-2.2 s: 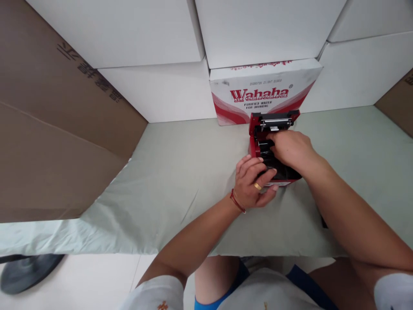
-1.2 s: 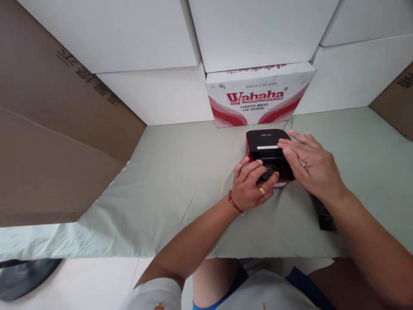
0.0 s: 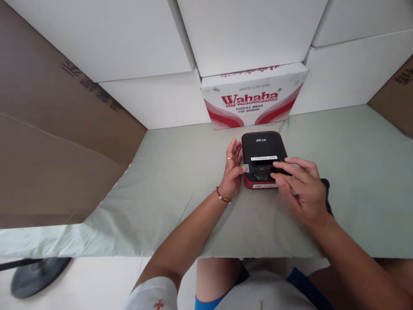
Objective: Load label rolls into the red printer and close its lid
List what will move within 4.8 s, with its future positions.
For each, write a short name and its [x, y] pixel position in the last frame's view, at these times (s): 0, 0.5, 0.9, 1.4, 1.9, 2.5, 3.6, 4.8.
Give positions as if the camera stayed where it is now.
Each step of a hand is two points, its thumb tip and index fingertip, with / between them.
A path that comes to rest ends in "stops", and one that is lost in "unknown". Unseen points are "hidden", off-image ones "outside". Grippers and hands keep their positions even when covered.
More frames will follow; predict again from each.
black label roll with long tail: [259, 155] [259, 155] [259, 155] [260, 153] [259, 150] [320, 181] [284, 210] [284, 210]
black label roll with short tail: [325, 188] [325, 188] [325, 188] [325, 188] [325, 188] [325, 188] hidden [260, 154]
left hand: [246, 165]/[235, 139] [248, 162]/[237, 139] [244, 160]/[235, 141] [242, 155]/[240, 147] [244, 154]/[241, 147] [244, 154]/[241, 148] [242, 153]/[238, 150] [269, 185]/[280, 175]
right hand: [279, 178]/[269, 176] [280, 180]/[271, 182] [270, 150]/[269, 158] [262, 150]/[259, 149] [262, 151]/[262, 147] [312, 182]/[302, 176] unknown

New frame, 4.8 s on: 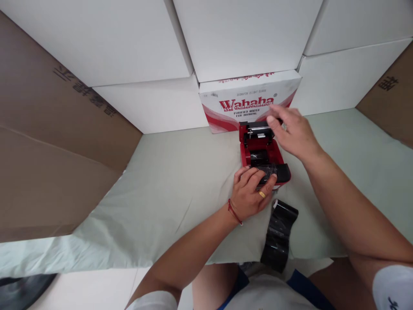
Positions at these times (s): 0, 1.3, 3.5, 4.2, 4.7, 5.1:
black label roll with long tail: [285, 214] [285, 214] [285, 214] [306, 204] [258, 154] [256, 155]
black label roll with short tail: [259, 157] hidden hidden [307, 206] stops
left hand: [269, 188]/[279, 177] [251, 177]/[247, 160] [243, 161]/[240, 147] [243, 163]/[241, 148] [238, 166]/[237, 153] [262, 188]/[270, 181]
right hand: [271, 117]/[264, 108] [279, 183]/[269, 176] unknown

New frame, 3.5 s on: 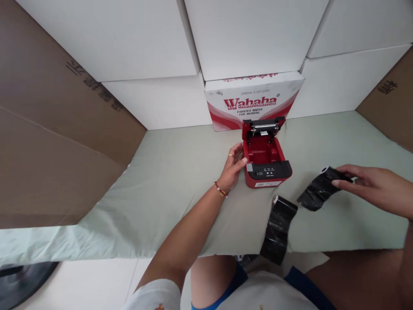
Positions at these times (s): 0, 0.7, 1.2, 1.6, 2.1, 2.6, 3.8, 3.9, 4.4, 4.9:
black label roll with long tail: [284, 208] [304, 198] [260, 152] [258, 152] [261, 155] [261, 155] [261, 155] [261, 155] [258, 155] [258, 152]
left hand: [245, 158]/[242, 145] [246, 159]/[243, 145] [241, 161]/[239, 150] [263, 184]/[271, 176] [264, 185]/[273, 178] [264, 184]/[273, 180] [250, 166]/[236, 140] [250, 166]/[237, 140] [248, 166]/[238, 141] [248, 163]/[243, 141]

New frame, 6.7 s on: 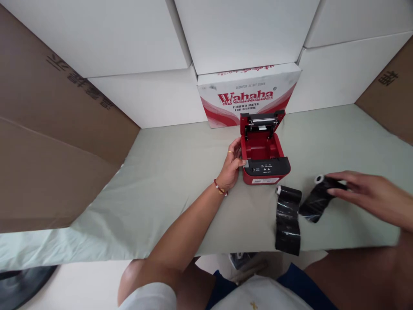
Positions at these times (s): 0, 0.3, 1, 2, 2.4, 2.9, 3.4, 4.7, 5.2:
black label roll with short tail: [331, 183] [308, 173] [257, 149] hidden hidden hidden [259, 150] hidden [327, 177]
left hand: [246, 160]/[242, 138] [246, 159]/[240, 138] [264, 180]/[272, 167] [267, 183]/[280, 173] [264, 181]/[275, 169] [245, 162]/[236, 133] [248, 163]/[236, 135] [241, 148]/[241, 144] [242, 149]/[241, 144]

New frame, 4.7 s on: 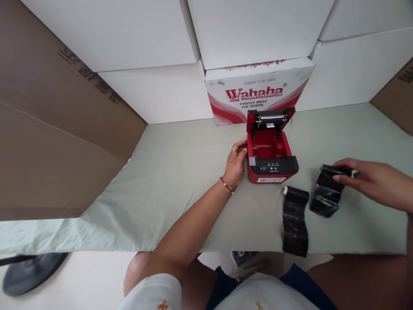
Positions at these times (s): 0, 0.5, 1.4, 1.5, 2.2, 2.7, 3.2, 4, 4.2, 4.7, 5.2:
black label roll with long tail: [296, 195] [301, 200] [264, 146] [264, 148] [268, 148] [268, 148] [268, 148] [268, 148] [268, 148] [263, 151] [263, 149]
left hand: [248, 147]/[247, 142] [248, 148]/[247, 143] [248, 148]/[247, 143] [248, 147]/[248, 143] [270, 180]/[279, 171] [268, 179]/[277, 173] [252, 167]/[251, 151] [253, 159]/[241, 134] [254, 158]/[244, 136] [248, 147]/[242, 139] [250, 148]/[244, 142]

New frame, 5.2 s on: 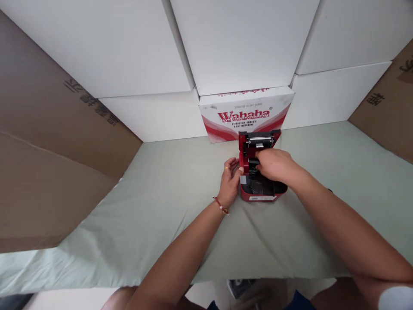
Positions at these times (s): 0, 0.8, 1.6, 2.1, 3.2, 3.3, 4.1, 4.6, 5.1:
black label roll with long tail: [255, 165] [315, 201] [288, 211] stops
black label roll with short tail: [324, 197] [324, 197] [320, 194] [283, 162] [256, 166] [256, 166] hidden hidden hidden
left hand: [242, 165]/[236, 159] [235, 171]/[226, 182] [233, 175]/[236, 176] [229, 169]/[228, 167] [264, 195]/[270, 184] [265, 197]/[272, 189] [270, 200]/[282, 193] [271, 201]/[282, 194] [242, 177]/[234, 158]
right hand: [259, 166]/[256, 164] [315, 204]/[301, 195] [322, 193]/[316, 187] [278, 164]/[270, 159] [283, 123]/[281, 117] [275, 129]/[273, 118] [273, 172]/[264, 164] [276, 177]/[263, 167] [282, 189]/[275, 194]

